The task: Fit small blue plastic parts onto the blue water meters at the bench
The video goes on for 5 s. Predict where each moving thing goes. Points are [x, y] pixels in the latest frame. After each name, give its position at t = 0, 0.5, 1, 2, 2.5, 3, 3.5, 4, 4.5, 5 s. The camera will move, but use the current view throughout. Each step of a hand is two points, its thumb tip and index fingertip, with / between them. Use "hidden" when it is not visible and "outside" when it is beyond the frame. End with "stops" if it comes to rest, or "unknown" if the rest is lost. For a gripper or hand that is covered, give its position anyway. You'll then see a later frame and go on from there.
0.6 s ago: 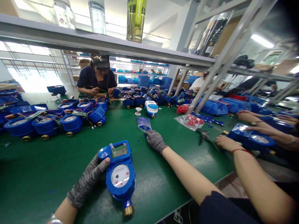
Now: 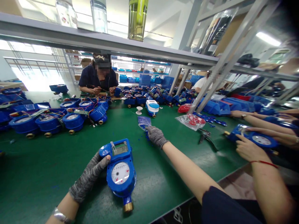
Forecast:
blue water meter: [120, 169] [120, 169] [120, 169] [120, 168] [120, 168] [120, 159] [120, 167] stops
right hand: [149, 131]/[144, 126] [148, 137]/[143, 133] [151, 134]/[147, 129] [121, 129]/[121, 127] [135, 121]/[133, 119] [119, 118]/[121, 116] [142, 132]/[138, 131] [145, 124]/[148, 123] [146, 113]/[148, 112] [154, 131]/[153, 127]

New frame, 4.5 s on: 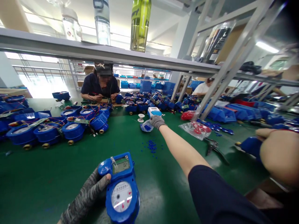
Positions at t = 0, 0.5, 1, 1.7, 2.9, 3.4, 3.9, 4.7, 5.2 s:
blue water meter: [121, 187] [120, 188] [120, 187] [120, 188] [121, 186] [124, 188] [127, 189] stops
left hand: [109, 171]/[106, 159] [110, 172]/[110, 159] [110, 172]/[111, 158] [109, 173]/[109, 157] [109, 177]/[109, 158] unknown
right hand: [148, 121]/[150, 120] [157, 141]/[155, 136] [154, 139]/[150, 136] [148, 144]/[145, 141] [140, 147]/[141, 146] [144, 156]/[146, 153] [148, 172]/[147, 171] [138, 177]/[138, 178] [138, 195]/[137, 190]

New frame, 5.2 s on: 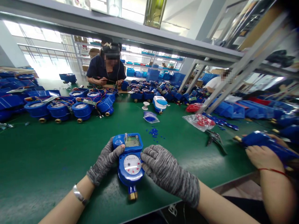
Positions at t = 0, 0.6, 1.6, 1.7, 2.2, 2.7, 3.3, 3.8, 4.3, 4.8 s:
left hand: [125, 144]/[124, 138] [123, 144]/[122, 134] [123, 144]/[122, 135] [123, 145]/[122, 135] [121, 145]/[122, 136] [122, 145]/[124, 136] [121, 145]/[122, 135] [121, 145]/[123, 136] [117, 144]/[122, 137] [117, 144]/[122, 138]
right hand: [140, 165]/[140, 162] [169, 138]/[167, 136] [168, 137]/[167, 137] [168, 139]/[166, 138] [165, 138]/[164, 139] [155, 149]/[153, 150] [157, 154]/[155, 154] [155, 158]/[154, 158] [126, 156]/[123, 155] [120, 154]/[116, 152]

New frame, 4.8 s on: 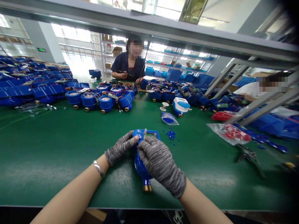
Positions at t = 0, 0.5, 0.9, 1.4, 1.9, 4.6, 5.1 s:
blue water meter: [144, 156] [145, 154] [147, 154] [148, 155] [147, 150] hidden [140, 148]
left hand: [139, 138]/[143, 133] [140, 137]/[142, 132] [141, 137]/[142, 132] [152, 166]/[130, 142] [152, 165]/[137, 147] unknown
right hand: [140, 147]/[136, 145] [140, 159]/[137, 155] [137, 159]/[137, 156] [178, 145]/[175, 143] [176, 144]/[173, 144] [180, 145]/[178, 141] [174, 141]/[174, 139]

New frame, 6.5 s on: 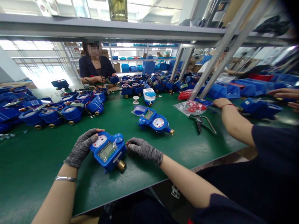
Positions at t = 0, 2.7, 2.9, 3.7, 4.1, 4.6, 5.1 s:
blue water meter: [108, 150] outside outside outside outside outside hidden
blue water meter: [155, 121] hidden [111, 165] [105, 169] stops
left hand: [99, 135]/[100, 131] [89, 167]/[73, 151] [101, 180]/[88, 157] [96, 174]/[87, 157] [95, 173]/[87, 157] [95, 174]/[89, 158] [94, 175]/[88, 160]

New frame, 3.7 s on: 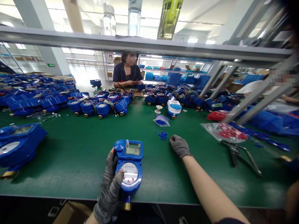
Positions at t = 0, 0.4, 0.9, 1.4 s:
right hand: [172, 139]/[171, 141] [168, 139]/[168, 141] [142, 164]/[140, 166] [142, 178]/[139, 169]

